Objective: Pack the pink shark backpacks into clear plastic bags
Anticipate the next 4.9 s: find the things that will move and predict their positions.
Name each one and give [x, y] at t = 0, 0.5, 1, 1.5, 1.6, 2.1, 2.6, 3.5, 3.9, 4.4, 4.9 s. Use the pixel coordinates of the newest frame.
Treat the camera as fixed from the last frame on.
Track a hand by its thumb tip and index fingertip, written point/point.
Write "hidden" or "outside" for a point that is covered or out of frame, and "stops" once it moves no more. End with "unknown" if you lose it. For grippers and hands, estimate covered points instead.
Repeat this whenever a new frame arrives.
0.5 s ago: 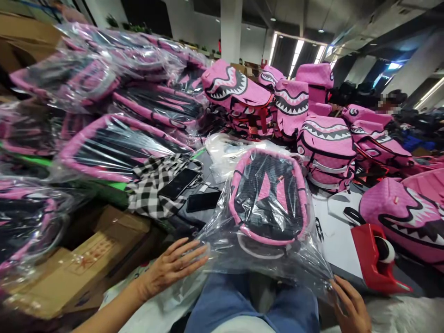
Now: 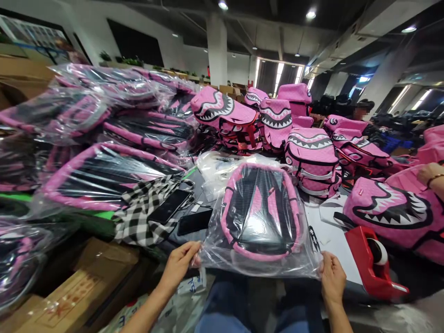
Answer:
clear plastic bag: [259, 222] [259, 220] [259, 218] [254, 216] [254, 215] [255, 218] [259, 216] [259, 214] [259, 211] [257, 216] [258, 216]
left hand: [199, 244]/[201, 250] [255, 261]/[254, 264] [258, 246]/[252, 250] [259, 246]/[251, 249] [258, 246]/[250, 249] [257, 246]/[251, 249] [258, 245]/[252, 249] [258, 245]/[254, 248] [231, 240]/[227, 243] [230, 234]/[229, 237] [230, 235]/[229, 237]
right hand: [327, 252]/[322, 256] [331, 255]/[326, 257] [344, 253]/[343, 256] [395, 276]/[396, 284] [399, 278]/[400, 286] [385, 288]/[384, 305] [349, 313]/[343, 324] [277, 250]/[283, 244] [272, 255]/[279, 248] [405, 279]/[401, 288] [409, 295]/[412, 310]

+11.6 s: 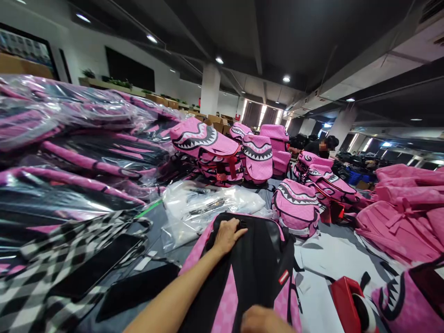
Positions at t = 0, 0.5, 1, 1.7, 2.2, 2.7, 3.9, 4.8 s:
pink shark backpack: [243, 276] [237, 264] [246, 267] [234, 275] [236, 284] [242, 270] [236, 283] [237, 308]
left hand: [249, 223]/[240, 228] [298, 230]/[291, 234] [278, 209]/[277, 217] [293, 252]/[296, 254] [269, 315]/outside [237, 214]/[235, 209] [188, 240]/[182, 254] [237, 257]/[235, 249]
right hand: [248, 309]/[249, 301] [294, 221]/[295, 225] [303, 226]/[302, 229] [318, 229]/[319, 233] [264, 220]/[270, 218] [261, 230]/[263, 219] [262, 230]/[264, 220] [259, 254]/[260, 245]

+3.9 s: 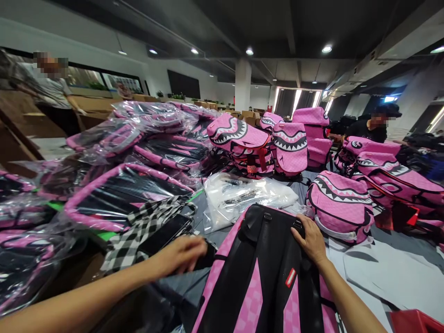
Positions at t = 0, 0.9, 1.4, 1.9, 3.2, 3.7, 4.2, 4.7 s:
pink shark backpack: [265, 277] [262, 292] [276, 277] [277, 256] [274, 257] [266, 285] [271, 295] [273, 284]
left hand: [219, 229]/[216, 239] [266, 251]/[265, 243] [284, 236]/[275, 224] [283, 231]/[279, 222] [268, 219]/[265, 212] outside [277, 322]/[282, 305] [275, 301]/[279, 271]
right hand: [293, 228]/[296, 217] [290, 252]/[291, 243] [287, 231]/[291, 227] unknown

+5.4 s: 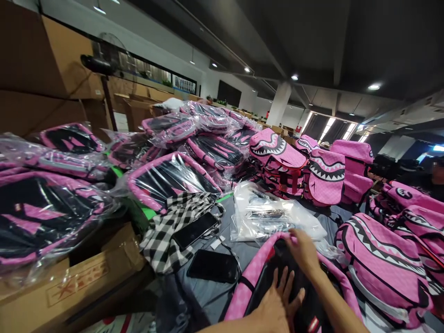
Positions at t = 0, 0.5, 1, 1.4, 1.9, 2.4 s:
pink shark backpack: [291, 289] [280, 279] [293, 291] outside stops
clear plastic bag: hidden [268, 214] [354, 179] [302, 276] [265, 327] outside
left hand: [304, 330]/[307, 287] [297, 304]/[308, 293] [311, 332]/[311, 294] outside/[290, 322] outside outside
right hand: [289, 238]/[287, 234] [289, 197]/[293, 199] outside/[424, 142] [280, 306]/[280, 317] outside outside

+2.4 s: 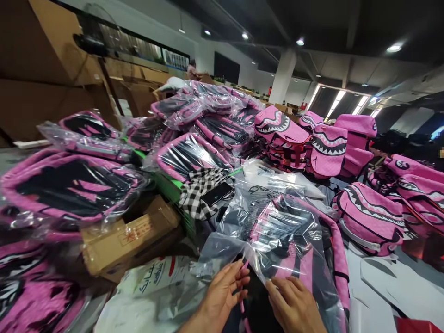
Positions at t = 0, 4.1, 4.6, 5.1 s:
pink shark backpack: [295, 266] [290, 250] [293, 254] [297, 257]
clear plastic bag: [277, 250] [286, 240] [288, 248] [290, 256]
left hand: [244, 259]/[241, 266] [242, 218]/[247, 211] unknown
right hand: [278, 295]/[267, 285] [350, 310]/[344, 297] unknown

